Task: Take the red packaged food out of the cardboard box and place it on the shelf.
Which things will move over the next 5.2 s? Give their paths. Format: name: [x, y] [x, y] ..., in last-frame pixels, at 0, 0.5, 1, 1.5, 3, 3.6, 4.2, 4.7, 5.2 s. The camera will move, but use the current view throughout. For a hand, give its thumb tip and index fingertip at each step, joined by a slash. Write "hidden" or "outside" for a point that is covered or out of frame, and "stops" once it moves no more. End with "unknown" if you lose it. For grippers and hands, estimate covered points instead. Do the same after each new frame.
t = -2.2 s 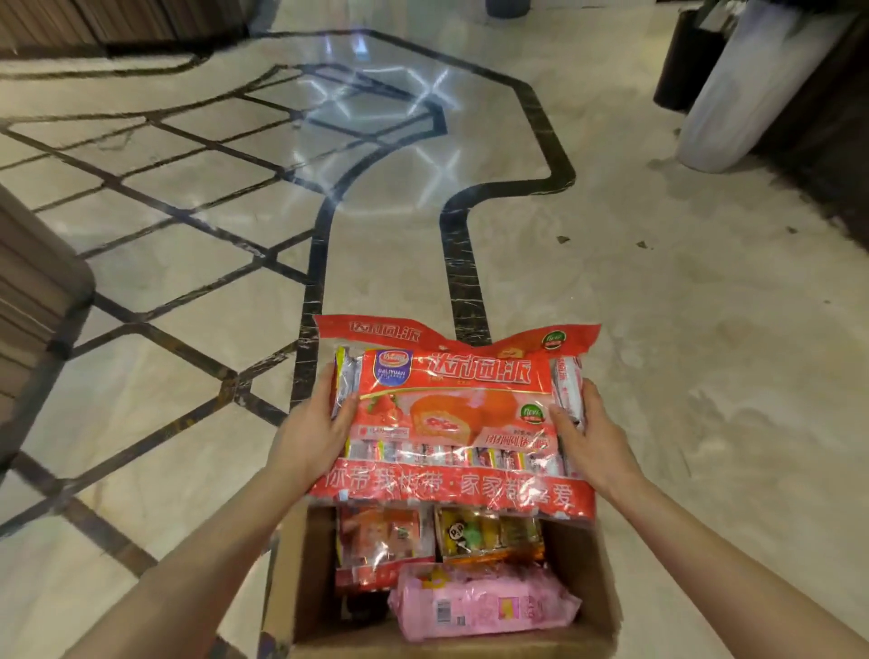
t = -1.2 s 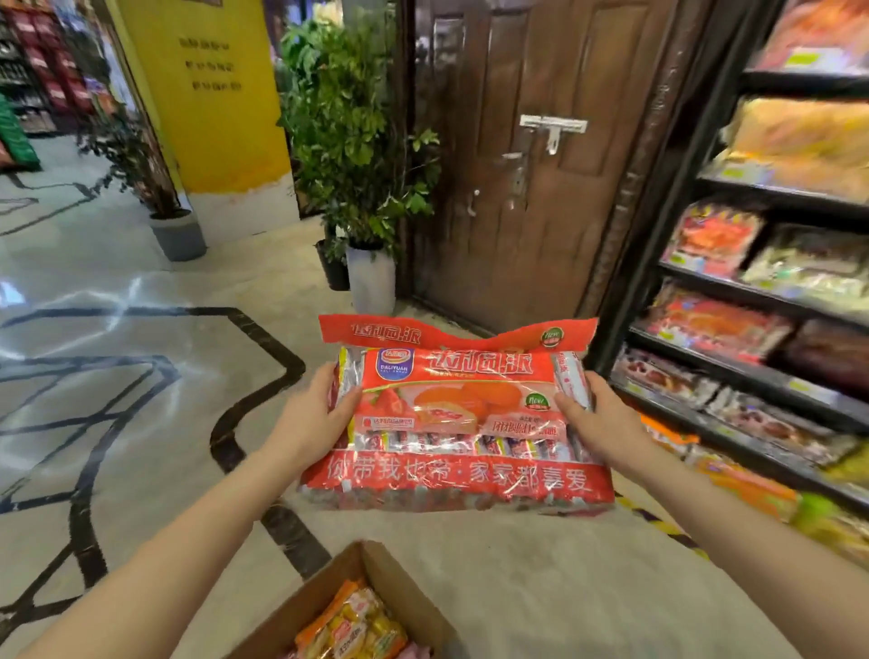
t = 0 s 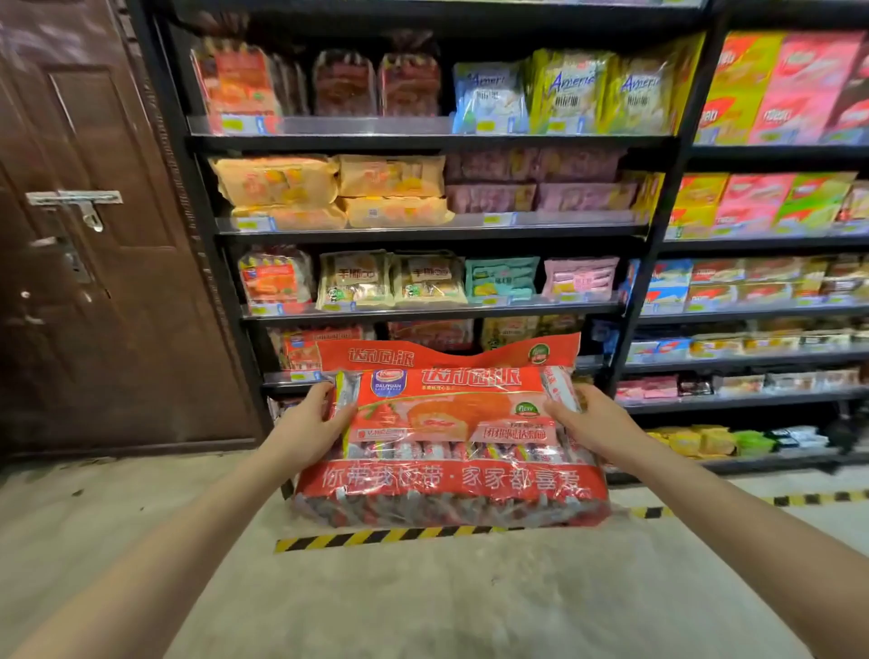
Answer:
large red snack pie pack: [451, 432] [438, 376] [428, 316] [434, 340] [436, 344] [433, 343] stops
left hand: [356, 399]/[335, 380] [373, 350]/[355, 340] [374, 299]/[360, 293] [390, 326]/[377, 322] [395, 350]/[373, 326] [389, 352]/[379, 339] [390, 349]/[382, 345] [390, 343]/[376, 327] [388, 345]/[377, 331]
right hand: [543, 397]/[560, 390] [505, 349]/[515, 356] [477, 295]/[490, 301] [476, 324]/[486, 329] [473, 355]/[485, 332] [468, 352]/[467, 349] [470, 349]/[479, 333] stops

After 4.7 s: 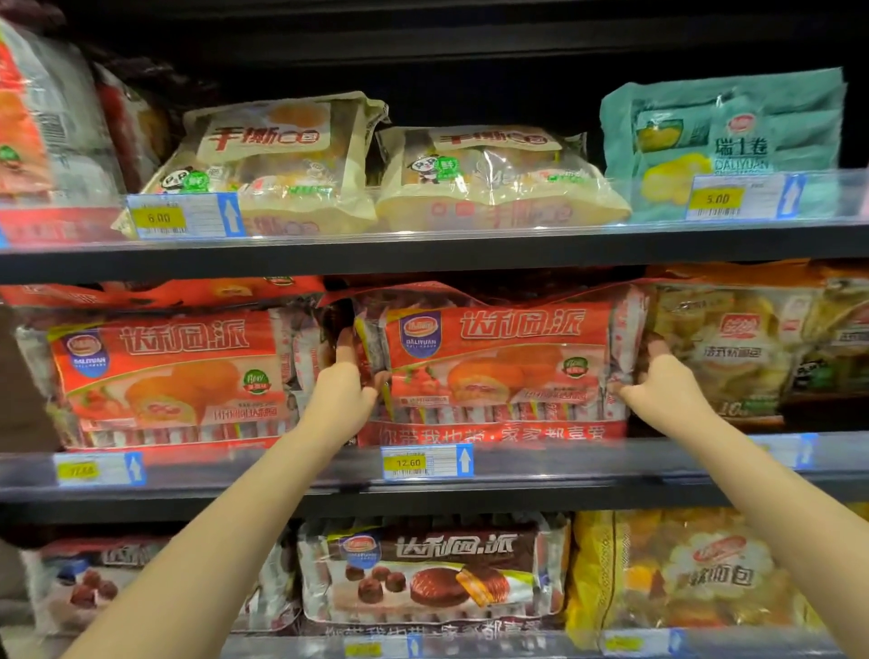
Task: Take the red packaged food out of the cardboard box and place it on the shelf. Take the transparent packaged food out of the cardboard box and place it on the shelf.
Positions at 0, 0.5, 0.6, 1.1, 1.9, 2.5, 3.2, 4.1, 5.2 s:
left hand: [375, 373]/[341, 329] [371, 378]/[344, 339] [374, 373]/[340, 331] [366, 365]/[354, 355] [330, 511]/[326, 471] [164, 344]/[183, 299] unknown
right hand: [614, 385]/[635, 370] [615, 388]/[632, 363] [617, 385]/[633, 360] [608, 368]/[620, 336] [440, 502]/[438, 481] [397, 311]/[398, 307] unknown

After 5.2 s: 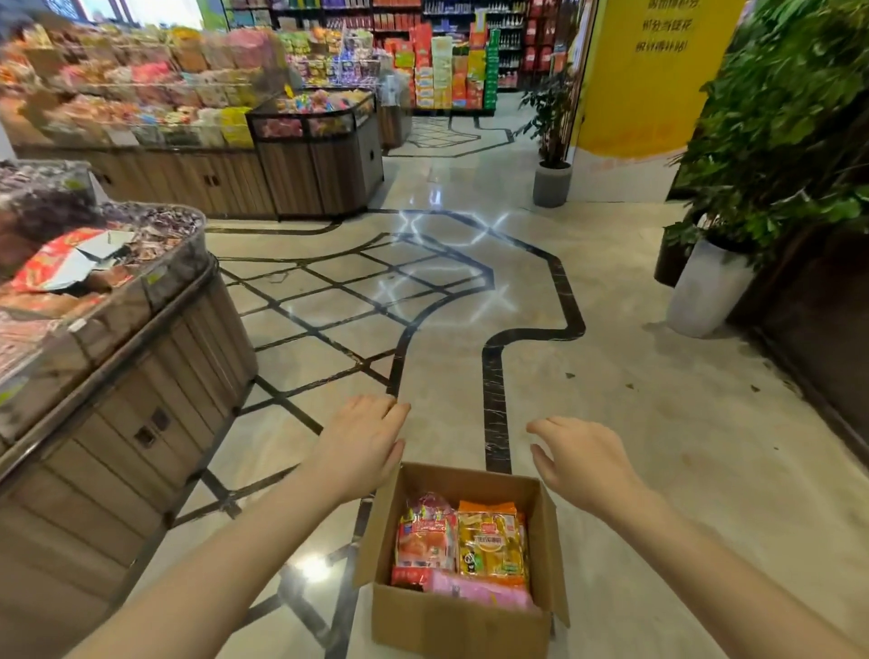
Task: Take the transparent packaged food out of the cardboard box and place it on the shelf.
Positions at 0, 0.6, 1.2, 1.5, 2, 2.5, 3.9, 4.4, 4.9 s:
clear pie bag with red label and yellow-edged packets: [425, 541] [425, 541] [425, 541] [425, 541] [418, 545] [421, 537] [394, 528] [399, 524] [400, 522]
left hand: [402, 443]/[403, 411] [409, 510]/[409, 497] [406, 527]/[403, 520] [407, 526]/[402, 520] [407, 535]/[404, 523] [415, 533]/[404, 508] [395, 516]/[367, 495] [402, 514]/[376, 494] [404, 514]/[379, 492]
right hand: [523, 438]/[518, 421] [456, 498]/[452, 490] [441, 530]/[448, 516] [428, 530]/[450, 513] [423, 545]/[440, 524] [437, 535]/[446, 526] [437, 517]/[441, 510] [432, 544]/[447, 527] [434, 544]/[461, 531]

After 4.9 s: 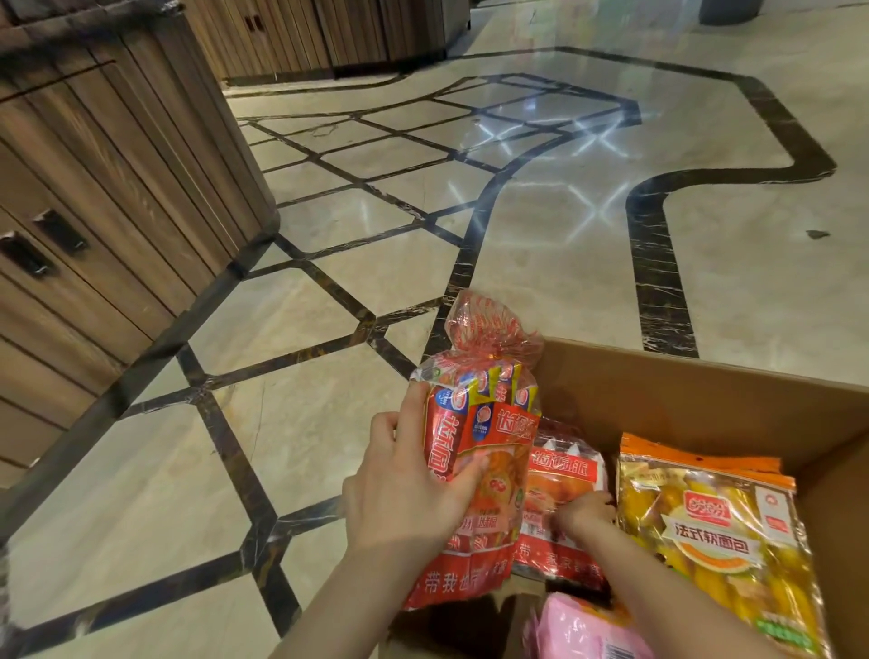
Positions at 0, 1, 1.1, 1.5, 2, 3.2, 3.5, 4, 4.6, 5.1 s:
clear pie bag with red label and yellow-edged packets: [475, 469] [484, 475] [485, 476] [492, 480] [475, 266] hidden hidden hidden hidden hidden
clear pie bag with red label and white packets: [559, 503] [550, 504] [548, 503] [595, 482] [791, 375] hidden hidden hidden hidden hidden
left hand: [490, 444]/[416, 371] [500, 448]/[430, 371] [501, 448]/[431, 372] [506, 444]/[437, 368] [467, 240]/[369, 179] unknown
right hand: [548, 518]/[611, 498] [525, 505]/[589, 475] [526, 500]/[586, 464] [593, 480]/[659, 455] [827, 378]/outside unknown

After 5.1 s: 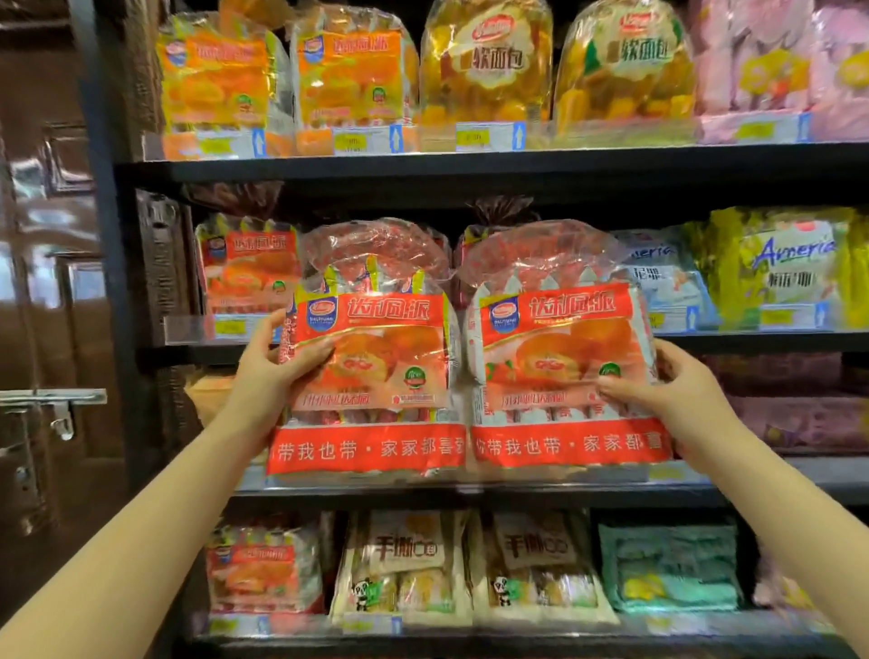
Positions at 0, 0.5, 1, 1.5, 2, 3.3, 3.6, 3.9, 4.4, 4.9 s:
clear pie bag with red label and yellow-edged packets: [369, 364] [391, 304] [383, 293] [374, 295] [377, 290] [398, 299] [396, 300] [385, 298] [396, 252] [381, 222]
clear pie bag with red label and white packets: [563, 360] [547, 241] [513, 230] [498, 246] [505, 269] stops
left hand: [334, 343]/[306, 309] [360, 288]/[335, 263] [351, 279]/[332, 257] [336, 277]/[320, 258] [339, 275]/[324, 255] [372, 286]/[350, 263] [366, 284]/[347, 261] [352, 282]/[338, 260] [306, 288]/[314, 283] [320, 320]/[317, 312]
right hand: [594, 388]/[607, 352] [563, 273]/[598, 234] [530, 256]/[567, 204] [515, 267]/[540, 219] [525, 276]/[545, 264] [477, 246]/[497, 285] [423, 257]/[454, 297] [406, 272]/[442, 285] [422, 234]/[450, 246] [408, 219]/[443, 203]

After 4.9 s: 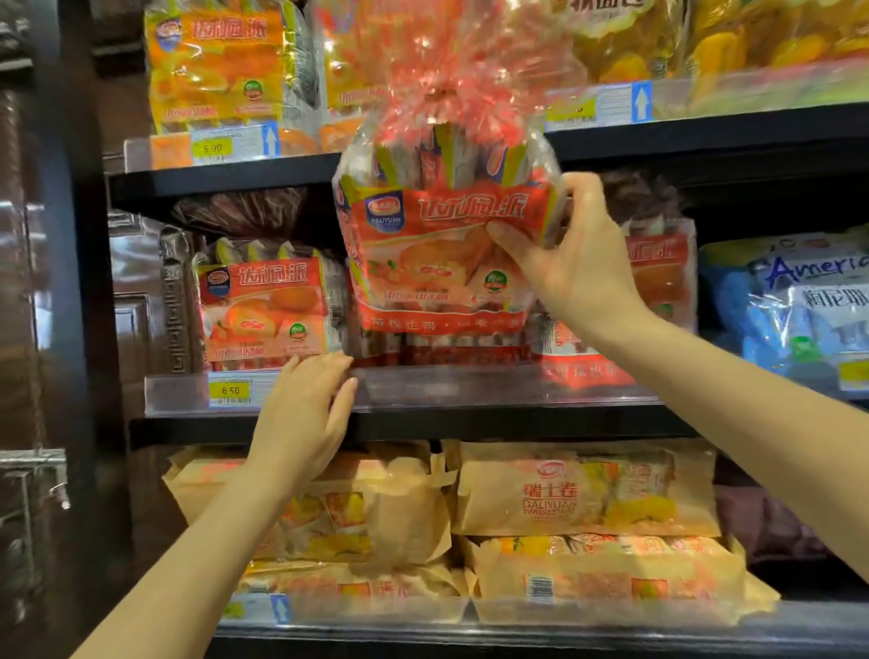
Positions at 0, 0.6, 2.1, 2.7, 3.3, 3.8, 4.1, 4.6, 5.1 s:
clear pie bag with red label and yellow-edged packets: [448, 231] [438, 285] [439, 293] [443, 307] [443, 307] hidden hidden hidden hidden
left hand: [355, 379]/[350, 364] [354, 379]/[348, 369] [349, 381]/[346, 369] [356, 394]/[340, 345] outside unknown
right hand: [490, 223]/[539, 200] [471, 282]/[509, 264] [470, 279]/[491, 293] [400, 378]/[405, 348] outside unknown

